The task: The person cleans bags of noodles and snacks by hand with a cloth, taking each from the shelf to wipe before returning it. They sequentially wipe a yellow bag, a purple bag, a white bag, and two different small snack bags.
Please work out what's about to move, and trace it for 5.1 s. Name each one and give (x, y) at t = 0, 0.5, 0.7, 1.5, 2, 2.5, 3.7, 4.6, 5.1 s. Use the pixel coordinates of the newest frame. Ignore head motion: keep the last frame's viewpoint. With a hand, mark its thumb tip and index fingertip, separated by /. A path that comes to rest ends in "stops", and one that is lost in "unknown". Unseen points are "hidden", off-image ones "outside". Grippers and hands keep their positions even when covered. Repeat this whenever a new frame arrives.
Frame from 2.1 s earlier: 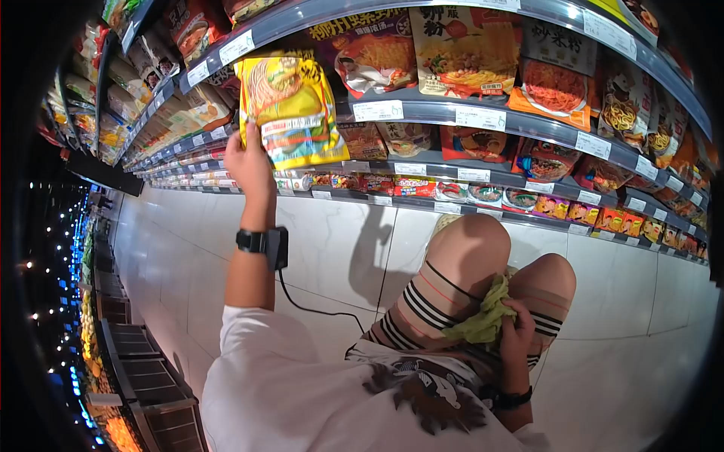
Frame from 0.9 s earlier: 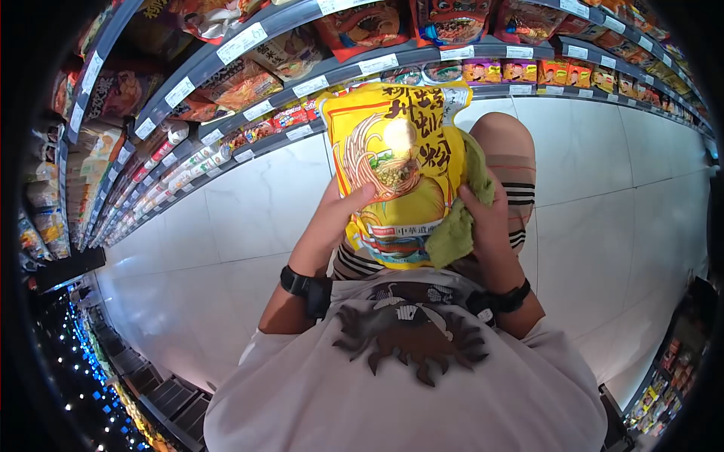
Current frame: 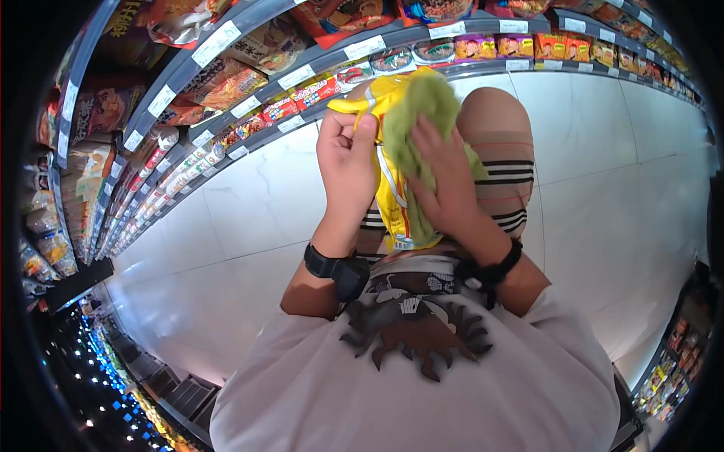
yellow noodle bag: (390, 158) (367, 148) (339, 174) (329, 145) (391, 205) (408, 126) (388, 130) (146, 128) (142, 73)
green cloth: (421, 130) (429, 116) (354, 113) (417, 191) (369, 107) (360, 171) hidden (460, 153) (464, 166)
left hand: (366, 112)/(365, 119) (293, 116)/(297, 123) (278, 122)/(284, 128) (282, 145)/(297, 128) (350, 134)/(374, 125) (350, 141)/(380, 130) (324, 158)/(343, 129) (105, 171)/(112, 153) (94, 101)/(96, 92)
right hand: (409, 178)/(414, 127) (409, 143)/(416, 99) (371, 167)/(358, 117) (413, 192)/(379, 167) (372, 133)/(368, 83) (396, 193)/(366, 158) (416, 170)/(382, 168) (482, 149)/(463, 140) (485, 166)/(474, 156)

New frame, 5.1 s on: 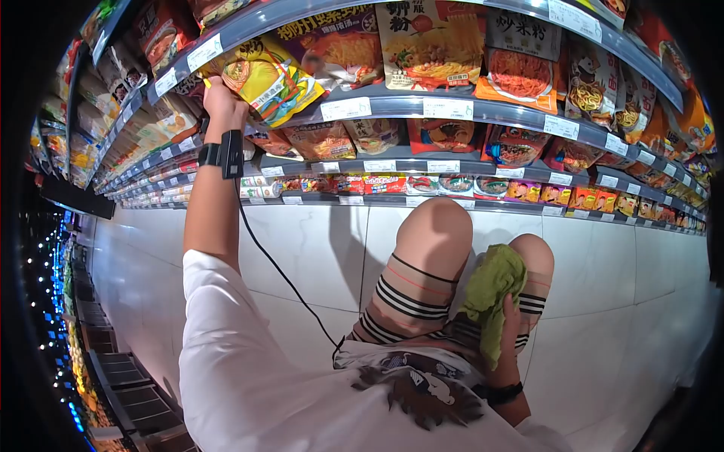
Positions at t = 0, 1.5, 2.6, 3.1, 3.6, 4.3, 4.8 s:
yellow noodle bag: (262, 81) (269, 67) stops
green cloth: (492, 292) (479, 291) (476, 286) (473, 292) (471, 295) (472, 297) (489, 291)
purple and pink noodle bag: (218, 88) (218, 88) (211, 91) (213, 87) (214, 100) (200, 167) (439, 258)
left hand: (218, 72)/(223, 65) (278, 97)/(256, 99) (202, 101)/(199, 105) (192, 93)/(194, 99) (184, 106)/(186, 112) (177, 198)/(184, 202) (387, 268)/(387, 274)
right hand: (508, 295)/(501, 286) (495, 300)/(488, 292) (486, 295)/(479, 288) (482, 302)/(476, 296) (478, 306)/(475, 296) (480, 310)/(477, 300) (491, 289)/(475, 278)

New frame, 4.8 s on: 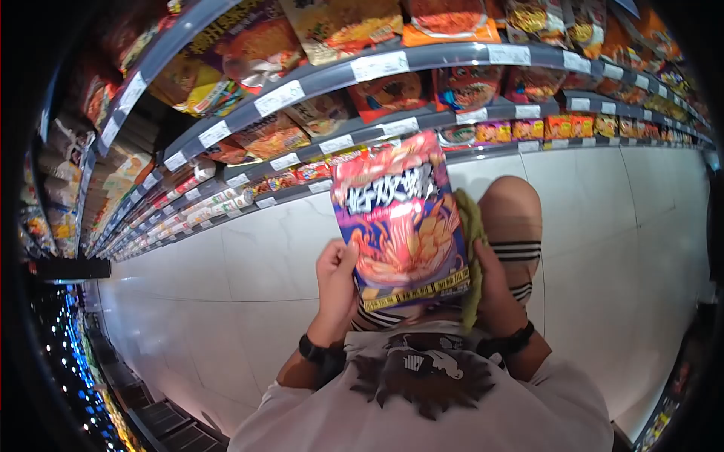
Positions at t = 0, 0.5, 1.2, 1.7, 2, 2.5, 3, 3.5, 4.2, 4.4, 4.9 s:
green cloth: (471, 243) (462, 140) (408, 233) (470, 213) (477, 227) (554, 212) (369, 278) (469, 196) (442, 225) (435, 233) (430, 262)
purple and pink noodle bag: (402, 220) (440, 219) (424, 201) (404, 209) (414, 210) (448, 212) (433, 237) (408, 237) (410, 261) (381, 279) (126, 251)
left hand: (354, 244)/(356, 250) (430, 243)/(397, 201) (401, 235)/(377, 194) (377, 225)/(364, 199) (390, 232)/(382, 208) (402, 225)/(383, 184) (390, 262)/(374, 223) (373, 248)/(373, 223) (371, 242)/(380, 217) (366, 263)/(376, 237) (168, 230)/(174, 214)
right hand: (472, 240)/(453, 232) (458, 192)/(459, 170) (438, 266)/(421, 248) (468, 241)/(454, 221) (473, 232)/(458, 216) (540, 281)/(511, 245) (425, 298)/(393, 275) (460, 249)/(460, 219) (452, 263)/(430, 261) (434, 270)/(418, 263) (446, 256)/(424, 241)

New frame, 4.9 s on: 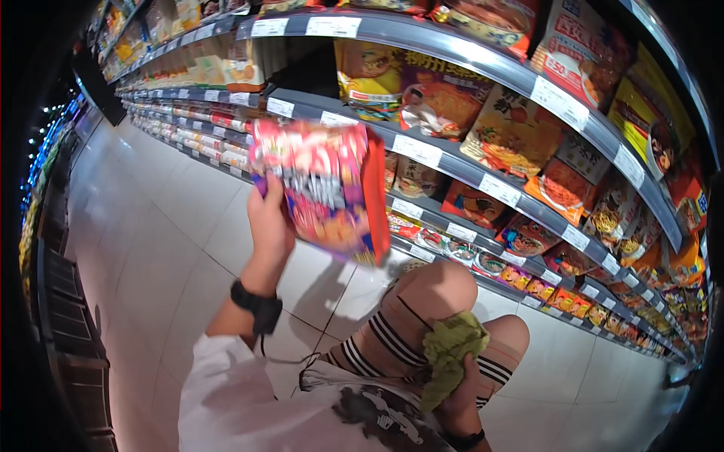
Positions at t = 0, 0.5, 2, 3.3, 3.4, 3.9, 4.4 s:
green cloth: (452, 350) (454, 358) (471, 376) (568, 394) (570, 395) (562, 418) (585, 390)
purple and pink noodle bag: (320, 190) (275, 79) (340, 64) hidden hidden hidden hidden
left hand: (270, 172)/(282, 162) (246, 61)/(253, 65) (462, 310)/(472, 305) (497, 415)/(491, 415) (502, 416)/(496, 417) (487, 420)/(482, 419) (487, 417)/(481, 418)
right hand: (470, 352)/(454, 334) (466, 366)/(458, 350) (471, 376)/(469, 370) (561, 405)/(569, 399) (563, 408)/(570, 402) (555, 433)/(564, 426) (583, 405)/(588, 393)

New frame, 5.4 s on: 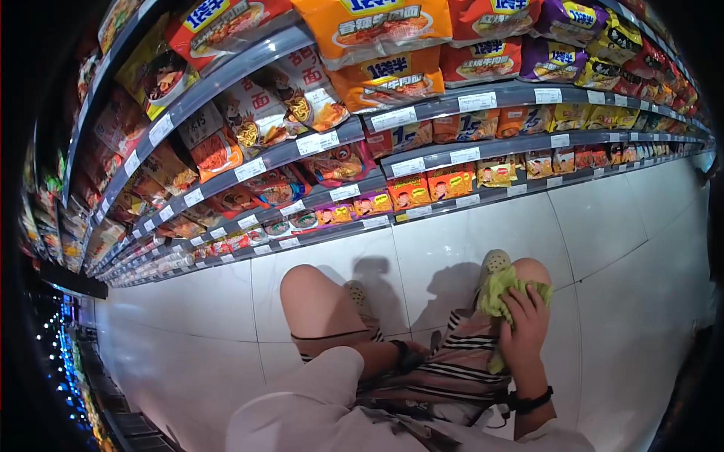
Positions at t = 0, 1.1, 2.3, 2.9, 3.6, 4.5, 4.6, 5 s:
green cloth: (503, 294) (540, 258) (529, 248) (537, 253) (488, 258) (528, 235) (518, 218) (447, 258)
white panda noodle bag: (255, 115) (255, 115) (253, 117) (234, 128) (350, 237) (444, 256) (449, 256) (444, 262)
left hand: (425, 353)/(431, 357) (424, 255)/(430, 248) (242, 126)/(240, 135) (229, 133)/(225, 130) (343, 271)/(340, 251) (428, 265)/(444, 262) (434, 267)/(446, 263) (433, 276)/(438, 265)
right hand: (514, 320)/(509, 298) (552, 269)/(551, 249) (538, 260)/(539, 242) (546, 266)/(547, 248) (498, 259)/(492, 246) (536, 222)/(530, 214) (511, 211)/(511, 196) (465, 292)/(450, 271)

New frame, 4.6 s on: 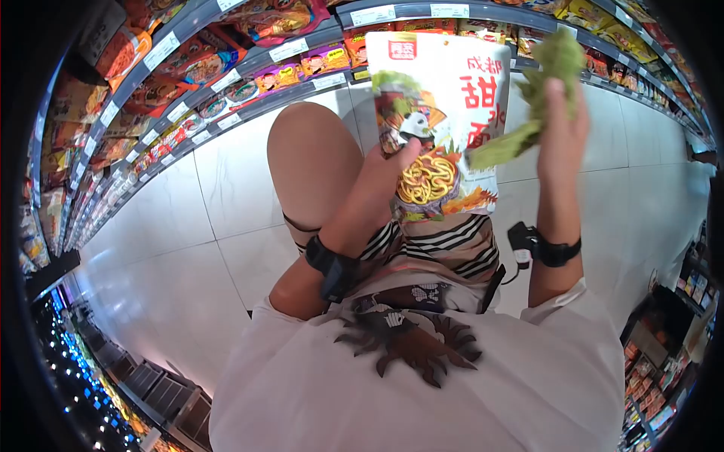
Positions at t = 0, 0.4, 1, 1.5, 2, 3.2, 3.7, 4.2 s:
green cloth: (545, 96) (433, 126) (485, 104) (470, 90) (447, 87) (380, 98) (417, 128) (413, 129)
white panda noodle bag: (438, 124) (425, 130) (432, 137) (426, 150) (422, 138) (162, 59) (136, 4) outside
left hand: (418, 139)/(432, 134) (413, 149)/(419, 135) (423, 155)/(426, 145) (423, 167)/(428, 155) (418, 162)/(421, 149) (196, 87)/(185, 83) (131, 19)/(128, 18) (176, 4)/(145, 1)
right hand: (540, 84)/(536, 65) (457, 176)/(438, 145) (471, 146)/(474, 119) (459, 164)/(458, 123) (451, 158)/(452, 109) (399, 83)/(392, 69) (436, 132)/(430, 128) (432, 135)/(426, 133)

